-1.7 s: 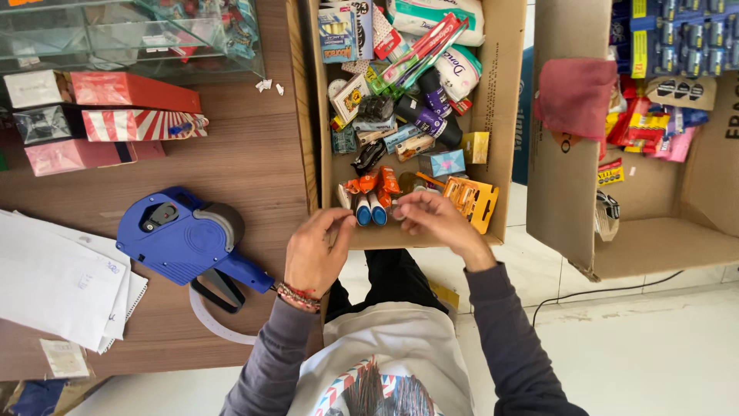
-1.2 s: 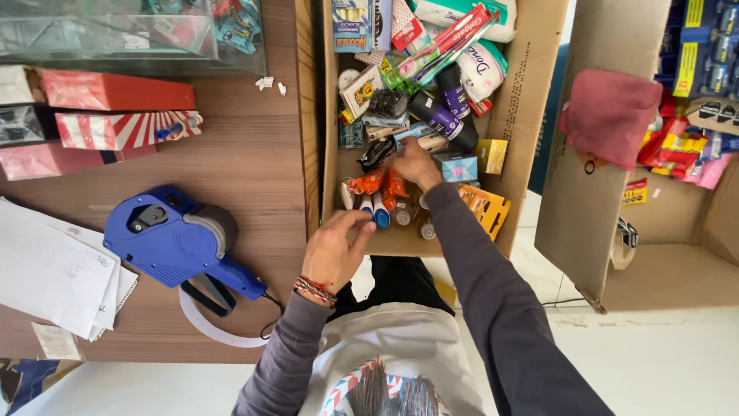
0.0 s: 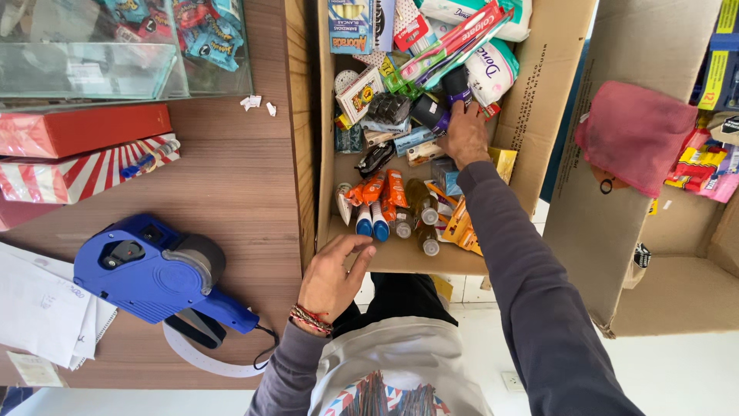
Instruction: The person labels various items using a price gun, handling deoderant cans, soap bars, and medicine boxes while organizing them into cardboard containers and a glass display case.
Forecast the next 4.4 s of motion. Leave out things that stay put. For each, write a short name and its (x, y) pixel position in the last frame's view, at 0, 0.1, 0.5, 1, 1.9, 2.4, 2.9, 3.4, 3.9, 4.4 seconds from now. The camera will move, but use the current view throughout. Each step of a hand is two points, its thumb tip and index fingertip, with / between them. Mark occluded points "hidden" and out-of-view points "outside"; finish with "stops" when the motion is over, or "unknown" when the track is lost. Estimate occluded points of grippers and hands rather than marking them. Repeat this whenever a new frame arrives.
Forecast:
black cylinder with purple label: (441, 120) (440, 119) (446, 124) (404, 154) (438, 111) (441, 111) (442, 113) (451, 96) (456, 131) (373, 212)
black cylinder with purple label: (457, 87) (457, 87) (457, 87) (457, 87) (460, 104) (457, 100) (449, 101) (440, 101) (430, 103) (420, 192)
left hand: (372, 249)/(372, 242) (373, 249)/(372, 242) (381, 245)/(378, 234) (419, 199)/(387, 144) (435, 155)/(415, 107) (432, 159)/(419, 112) (438, 158)/(416, 122) (451, 150)/(431, 123) (450, 178)/(431, 142) (397, 264)/(373, 219)
right hand: (441, 142)/(456, 113) (438, 144)/(454, 114) (434, 142)/(449, 115) (422, 137)/(404, 128) (438, 103)/(436, 106) (447, 120)/(440, 115) (450, 117)/(465, 78) (444, 96)/(465, 72) (429, 112)/(423, 111) (426, 166)/(410, 166)

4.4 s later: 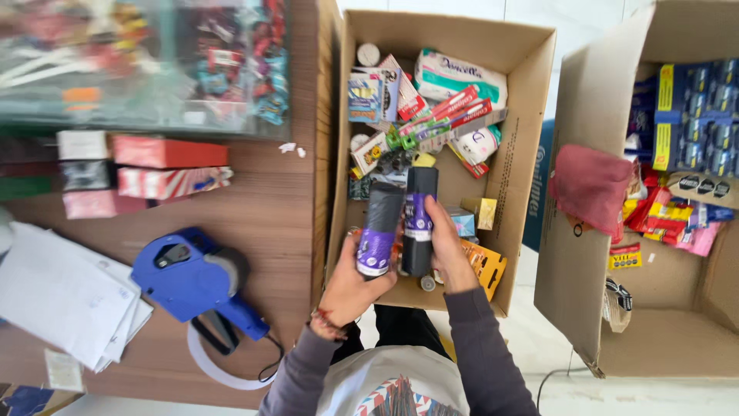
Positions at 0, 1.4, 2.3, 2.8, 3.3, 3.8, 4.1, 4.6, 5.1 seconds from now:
blue price gun: (194, 277) (194, 277) (194, 312) (247, 336) (218, 346) (164, 350) (197, 324) (176, 366) (153, 406)
black cylinder with purple label: (378, 229) (168, 345) (159, 293) (191, 256) (144, 291) (153, 278) stops
black cylinder with purple label: (419, 220) (223, 224) stops
left hand: (397, 275)/(378, 239) (144, 377)/(150, 341) (142, 330)/(131, 289) (183, 280)/(176, 270) (134, 348)/(120, 326) (147, 304)/(199, 277) (171, 286)/(229, 291) (177, 295)/(227, 311) (141, 336)/(180, 314)
right hand: (425, 199)/(412, 200) (230, 284)/(283, 242) (206, 355)/(228, 321) (260, 382)/(278, 342) (237, 390)/(247, 354) outside/(188, 385) (157, 415)/(166, 375) (148, 376)/(149, 354) (145, 412)/(154, 387)

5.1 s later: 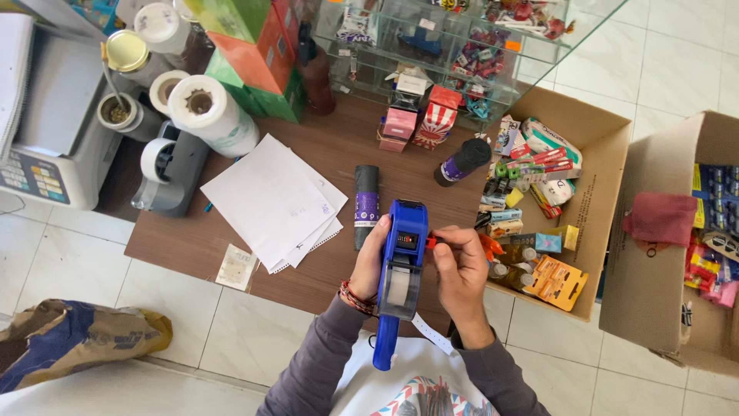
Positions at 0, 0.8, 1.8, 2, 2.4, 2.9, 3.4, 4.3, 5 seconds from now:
blue price gun: (402, 266) (379, 294) (379, 291) (380, 293) (382, 293) (383, 293) stops
left hand: (388, 221)/(409, 217) (368, 236)/(395, 224) (368, 233)/(393, 222) (370, 237)/(395, 228) (375, 235)/(399, 228) (376, 238)/(400, 229) (372, 239)/(396, 228) stops
right hand: (444, 243)/(438, 235) (428, 263)/(428, 253) (417, 261)/(421, 248) (418, 263)/(421, 249) (428, 265)/(430, 256) (426, 266)/(429, 258) (420, 264)/(422, 254) (425, 261)/(426, 252) (418, 264)/(424, 247)

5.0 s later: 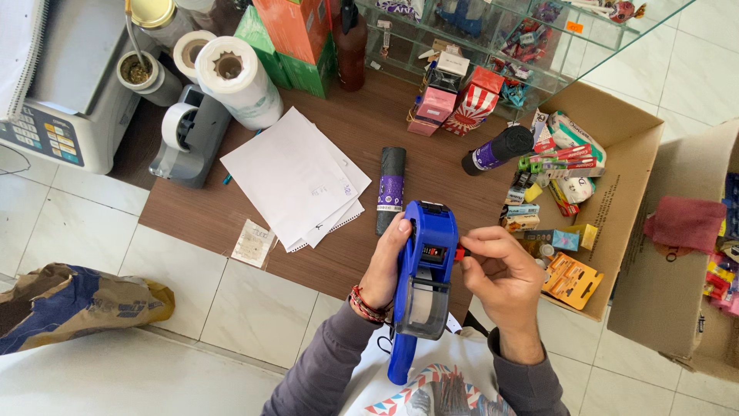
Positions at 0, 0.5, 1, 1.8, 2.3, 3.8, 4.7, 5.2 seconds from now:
blue price gun: (424, 277) (425, 277) (429, 253) (442, 181) (448, 187) (453, 203) stops
left hand: (410, 222)/(431, 215) (414, 225)/(435, 217) (421, 204)/(440, 205) (435, 125)/(454, 121) (445, 128)/(464, 129) (451, 145)/(469, 143) (443, 145)/(463, 145) (441, 147)/(459, 146)
right hand: (458, 255)/(465, 239) (466, 264)/(476, 226) (466, 232)/(469, 219) (495, 156)/(489, 147) (497, 163)/(501, 147) (489, 185)/(495, 169) (489, 186)/(498, 173) (487, 189)/(497, 176)

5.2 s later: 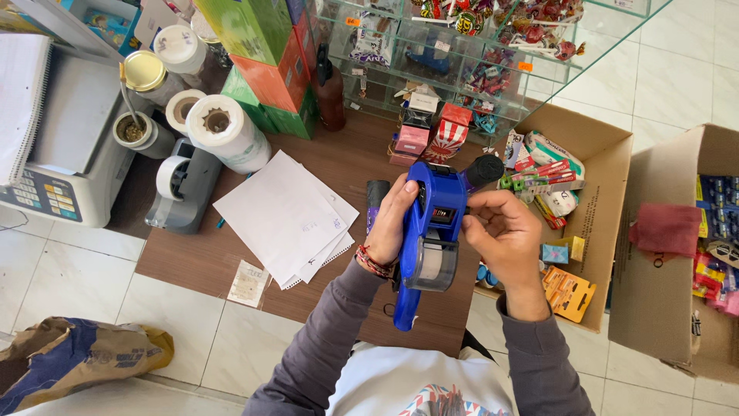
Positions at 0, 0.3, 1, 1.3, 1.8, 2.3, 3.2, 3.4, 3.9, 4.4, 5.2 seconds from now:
right hand: (463, 216)/(471, 203) (462, 220)/(468, 204) (461, 220)/(469, 207) (459, 220)/(466, 205) (459, 220)/(468, 206) (460, 222)/(467, 205) (460, 218)/(465, 205) (462, 220)/(468, 206) (458, 224)/(464, 211) stops

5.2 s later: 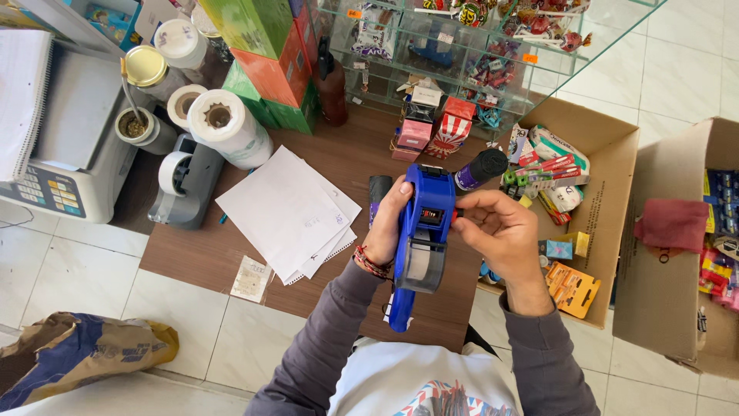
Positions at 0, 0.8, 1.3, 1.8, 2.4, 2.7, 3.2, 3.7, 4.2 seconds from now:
right hand: (457, 222)/(463, 201) (451, 220)/(458, 203) (458, 211)/(460, 206) (457, 205)/(455, 217) (460, 199)/(453, 217) (462, 205)/(457, 205) (449, 220)/(455, 207) (454, 212)/(455, 213) (453, 209)/(452, 211)

